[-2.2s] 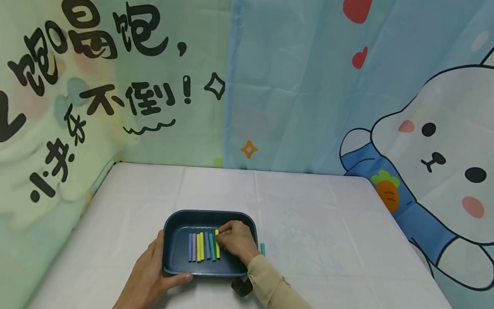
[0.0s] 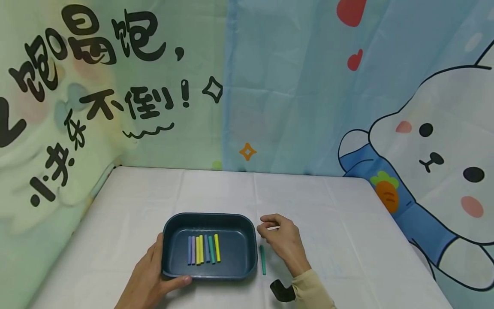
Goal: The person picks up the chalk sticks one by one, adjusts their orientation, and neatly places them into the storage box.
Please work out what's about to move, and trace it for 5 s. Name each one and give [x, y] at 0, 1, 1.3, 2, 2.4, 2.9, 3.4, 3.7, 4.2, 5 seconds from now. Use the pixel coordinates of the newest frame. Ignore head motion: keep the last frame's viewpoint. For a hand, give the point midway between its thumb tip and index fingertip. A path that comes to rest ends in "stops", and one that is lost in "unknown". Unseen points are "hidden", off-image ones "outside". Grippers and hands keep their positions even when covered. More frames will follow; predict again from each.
green chalk stick: [263, 260] [263, 260] [262, 260] [265, 245] [259, 236] [240, 234] [225, 238] [221, 241] [222, 247] [220, 248]
right hand: [275, 218] [278, 242] [277, 243] [279, 229] [274, 220] [256, 218] [243, 223] [240, 225] [240, 231] [237, 227]

